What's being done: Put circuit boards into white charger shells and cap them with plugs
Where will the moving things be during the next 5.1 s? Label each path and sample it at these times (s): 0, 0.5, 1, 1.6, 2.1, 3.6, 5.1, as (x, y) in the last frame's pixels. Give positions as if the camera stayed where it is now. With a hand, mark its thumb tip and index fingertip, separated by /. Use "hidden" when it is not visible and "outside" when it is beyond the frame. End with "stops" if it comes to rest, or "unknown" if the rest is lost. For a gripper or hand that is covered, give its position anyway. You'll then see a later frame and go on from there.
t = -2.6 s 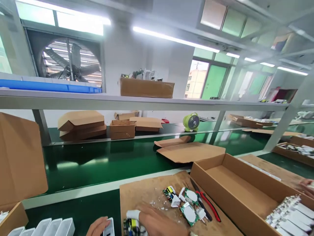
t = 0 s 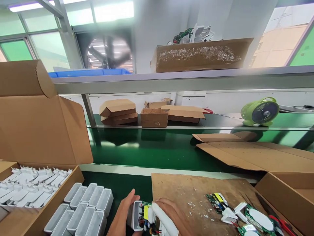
white charger shell: (137, 216) (137, 218) (137, 220) (139, 225) (140, 221) (140, 225) (142, 214)
white plug cap: hidden hidden (162, 234) (146, 221) (142, 210) (148, 203) (141, 201)

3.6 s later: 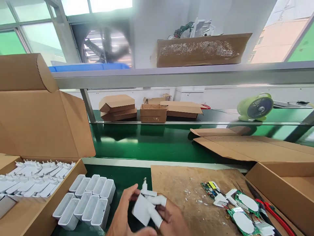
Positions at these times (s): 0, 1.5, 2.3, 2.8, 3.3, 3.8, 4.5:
white charger shell: (142, 210) (143, 201) (147, 176) stops
white plug cap: (148, 191) (141, 190) (147, 166) stops
white charger shell: (100, 213) (100, 213) (100, 213) (120, 213) (140, 212) (139, 213) (139, 204)
circuit board with yellow transformer: (211, 189) (211, 189) (211, 189) (204, 190) (196, 191) (168, 210) (155, 194)
white plug cap: (220, 200) (220, 200) (220, 200) hidden hidden hidden (171, 207)
left hand: (148, 218)/(137, 187) (141, 205)/(141, 184) (99, 214)/(97, 208) unknown
right hand: (150, 213)/(143, 200) (154, 214)/(148, 205) (150, 222)/(147, 217) (191, 195)/(194, 189) (198, 200)/(193, 183) (181, 231)/(166, 197) (164, 205)/(157, 184)

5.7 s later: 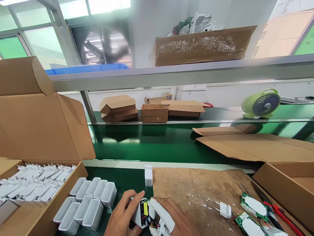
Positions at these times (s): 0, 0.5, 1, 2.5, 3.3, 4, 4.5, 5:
white plug cap: (162, 229) (164, 228) (164, 230) (164, 228) (146, 222) (141, 204) (140, 205) (139, 205)
left hand: (136, 215)/(143, 193) (136, 217)/(143, 193) (135, 216)/(143, 193) (138, 217)/(143, 193) (141, 225)/(147, 196) (137, 198)/(142, 197) (135, 197)/(140, 198) (134, 199)/(138, 197)
right hand: (164, 229)/(150, 201) (167, 231)/(149, 201) (170, 234)/(152, 200) (166, 226)/(150, 201) (157, 227)/(149, 199) (153, 222)/(141, 208) (157, 227)/(139, 211) (162, 234)/(141, 214)

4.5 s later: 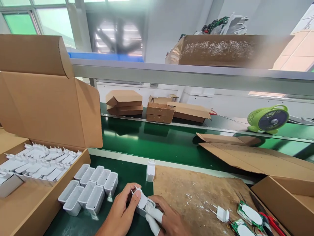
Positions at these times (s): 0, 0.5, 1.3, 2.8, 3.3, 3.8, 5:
white charger shell: (144, 207) (145, 207) (147, 206) (151, 175) stops
white plug cap: (141, 198) (139, 198) (154, 190) (152, 165) stops
white charger shell: (111, 183) (111, 183) (111, 183) (111, 183) (123, 192) (138, 204) (139, 206)
circuit board with yellow transformer: (243, 230) (243, 230) (243, 230) (243, 230) hidden hidden (173, 214)
left hand: (139, 190)/(142, 191) (137, 192)/(140, 190) (154, 230)/(149, 189) (110, 188)/(111, 182) unknown
right hand: (156, 220)/(141, 203) (161, 227)/(143, 206) (150, 208)/(149, 196) (149, 221)/(145, 204) (225, 234)/(218, 219) unknown

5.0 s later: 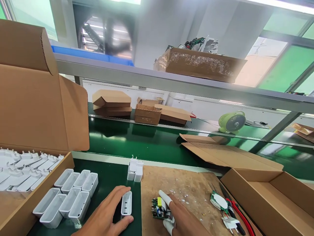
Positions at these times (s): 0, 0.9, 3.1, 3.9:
circuit board with yellow transformer: (158, 208) (159, 207) (133, 198) (133, 197)
left hand: (126, 216)/(130, 189) (126, 218)/(130, 186) (124, 206)/(127, 181) (123, 206)/(127, 181)
right hand: (170, 225)/(158, 198) (169, 221)/(159, 197) (147, 210)/(140, 189) (147, 209)/(141, 189)

